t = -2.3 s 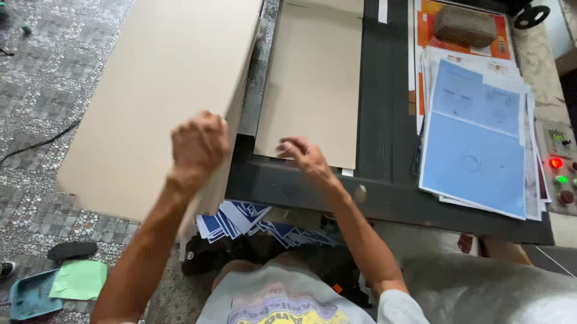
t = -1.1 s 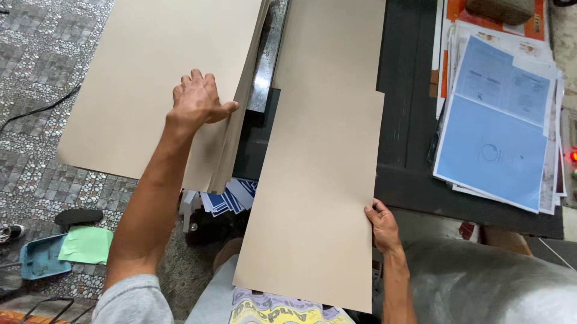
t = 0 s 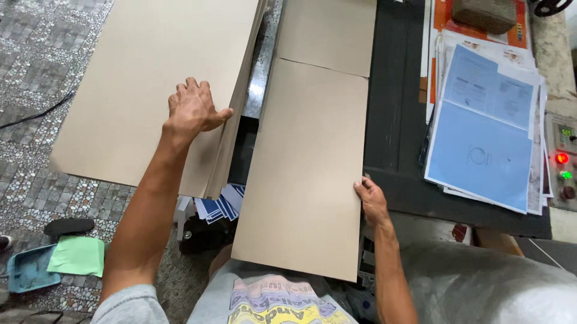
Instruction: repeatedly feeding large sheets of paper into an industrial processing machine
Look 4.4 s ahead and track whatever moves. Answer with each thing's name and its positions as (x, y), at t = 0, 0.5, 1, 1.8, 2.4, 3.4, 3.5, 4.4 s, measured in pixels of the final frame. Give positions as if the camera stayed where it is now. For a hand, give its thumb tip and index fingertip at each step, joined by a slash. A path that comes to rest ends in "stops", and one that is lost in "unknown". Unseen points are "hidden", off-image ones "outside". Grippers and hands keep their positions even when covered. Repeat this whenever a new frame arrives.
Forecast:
large beige paper sheet: (308, 167) (310, 147) (314, 130) (321, 99) (322, 77) (336, 17) stops
large beige paper sheet: (160, 81) (160, 81) (160, 81) (160, 81) (160, 81) (294, 140) (315, 154) (309, 194)
left hand: (229, 111)/(203, 94) (229, 111)/(202, 94) (229, 112)/(202, 96) (230, 112)/(202, 94) (228, 107)/(202, 99) (221, 102)/(206, 95) (232, 103)/(203, 89) (234, 104)/(201, 85)
right hand: (353, 183)/(352, 176) (357, 162)/(363, 157) (358, 143)/(364, 139) (361, 115)/(365, 113) (344, 100)/(347, 93) (349, 170)/(348, 159) (363, 182)/(363, 170) (357, 213)/(351, 205)

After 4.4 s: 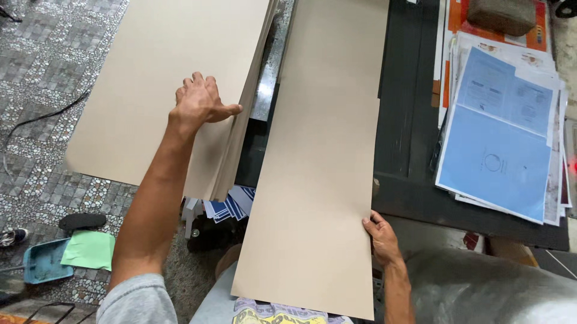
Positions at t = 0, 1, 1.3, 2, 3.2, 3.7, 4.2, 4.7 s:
large beige paper sheet: (316, 198) (318, 161) (322, 148) (329, 118) (333, 84) stops
large beige paper sheet: (173, 83) (173, 83) (173, 83) (173, 83) (173, 83) (167, 95) (167, 84) (254, 132)
left hand: (242, 106)/(210, 87) (243, 109)/(208, 91) (243, 107)/(208, 90) (243, 108)/(206, 88) (238, 107)/(207, 92) (251, 112)/(249, 118) (229, 106)/(217, 111) (271, 118)/(262, 115)
right hand: (364, 218)/(358, 210) (362, 186)/(360, 180) (361, 172)/(362, 166) (366, 143)/(374, 135) (363, 102)/(369, 93) (259, 152)/(266, 132) (269, 159)/(272, 148) (317, 173)/(315, 156)

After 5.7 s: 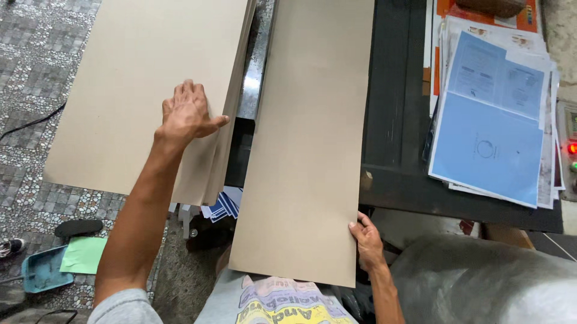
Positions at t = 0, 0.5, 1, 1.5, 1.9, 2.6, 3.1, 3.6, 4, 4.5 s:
large beige paper sheet: (305, 178) (308, 153) (312, 136) (332, 116) (332, 106) (330, 81) (308, 20) stops
large beige paper sheet: (149, 90) (149, 90) (149, 90) (149, 90) (149, 90) (149, 90) (152, 88) (195, 135) (305, 156) (306, 195)
left hand: (228, 118)/(199, 93) (223, 119)/(202, 92) (223, 120)/(204, 92) (226, 117)/(203, 100) (221, 115)/(203, 102) (219, 118)/(203, 104) (213, 109)/(205, 113) (274, 166)/(267, 167) (217, 126)/(194, 112) (220, 126)/(194, 111)
right hand: (351, 223)/(350, 213) (353, 203)/(354, 189) (356, 179)/(363, 165) (358, 153)/(366, 143) (360, 138)/(363, 132) (361, 111)/(365, 105) (328, 111)/(332, 102) (267, 137)/(259, 140) (357, 180)/(356, 172) (354, 212)/(352, 207)

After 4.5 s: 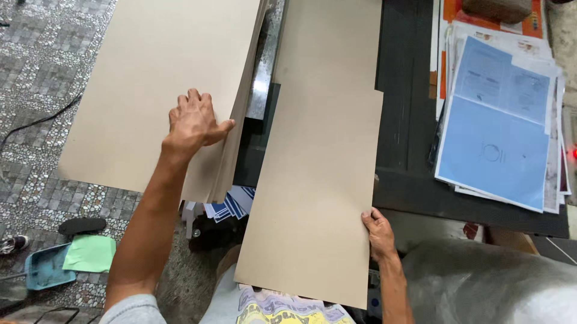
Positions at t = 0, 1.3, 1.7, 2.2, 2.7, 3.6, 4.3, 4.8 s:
large beige paper sheet: (316, 193) (317, 150) (321, 131) (322, 112) (322, 96) (326, 19) stops
large beige paper sheet: (162, 88) (162, 88) (162, 88) (162, 88) (162, 88) (211, 128) (323, 181) (319, 195)
left hand: (232, 124)/(206, 108) (232, 124)/(206, 110) (231, 126)/(206, 110) (231, 123)/(206, 109) (232, 125)/(204, 111) (274, 156)/(266, 163) (233, 131)/(211, 114) (226, 121)/(211, 113)
right hand: (361, 212)/(359, 207) (360, 168)/(360, 167) (361, 152)/(371, 144) (367, 130)/(371, 126) (371, 111)/(370, 107) (282, 145)/(271, 141) (366, 208)/(367, 197) (364, 218)/(362, 213)

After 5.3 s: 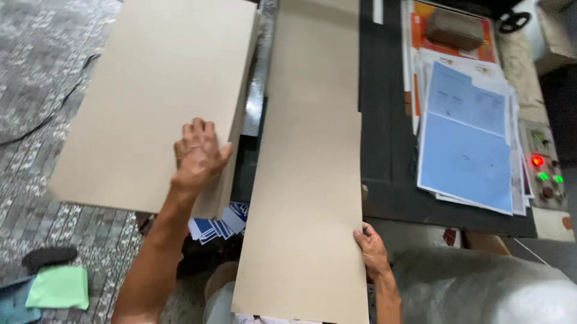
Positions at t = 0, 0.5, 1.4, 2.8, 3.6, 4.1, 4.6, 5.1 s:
large beige paper sheet: (308, 212) (303, 192) (317, 153) (311, 62) stops
large beige paper sheet: (160, 103) (160, 103) (160, 103) (165, 97) (329, 186) (314, 211) (309, 216) (298, 212)
left hand: (231, 144)/(213, 133) (227, 148)/(210, 137) (227, 149)/(210, 139) (214, 136)/(210, 145) (232, 151)/(204, 134) (225, 144)/(203, 131) (224, 146)/(203, 132) (222, 148)/(203, 133)
right hand: (356, 231)/(354, 225) (351, 214)/(350, 208) (352, 175)/(359, 169) (335, 133)/(336, 127) (378, 214)/(378, 206) (361, 234)/(358, 233) (359, 232)/(363, 224) (352, 234)/(355, 225)

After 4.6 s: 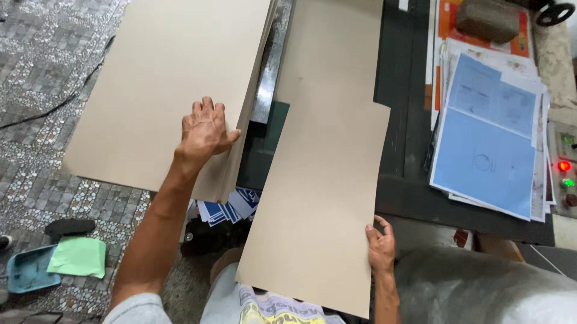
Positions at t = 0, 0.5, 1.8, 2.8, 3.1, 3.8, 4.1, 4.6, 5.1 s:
large beige paper sheet: (320, 205) (310, 200) (339, 146) (350, 115) (335, 36) stops
large beige paper sheet: (173, 90) (173, 90) (173, 90) (173, 90) (177, 84) (332, 168) (337, 194) (336, 205) (322, 204)
left hand: (239, 131)/(219, 116) (237, 133)/(220, 117) (237, 135)/(219, 122) (236, 132)/(217, 125) (223, 118)/(220, 129) (236, 133)/(209, 122) (243, 142)/(211, 117) (231, 137)/(212, 120) (233, 136)/(212, 117)
right hand: (369, 226)/(374, 218) (362, 227)/(366, 219) (366, 175)/(370, 166) (371, 135)/(369, 132) (353, 134)/(355, 128) (374, 193)/(377, 181) (384, 222)/(382, 214) (384, 219)/(394, 210) (375, 223)/(380, 212)

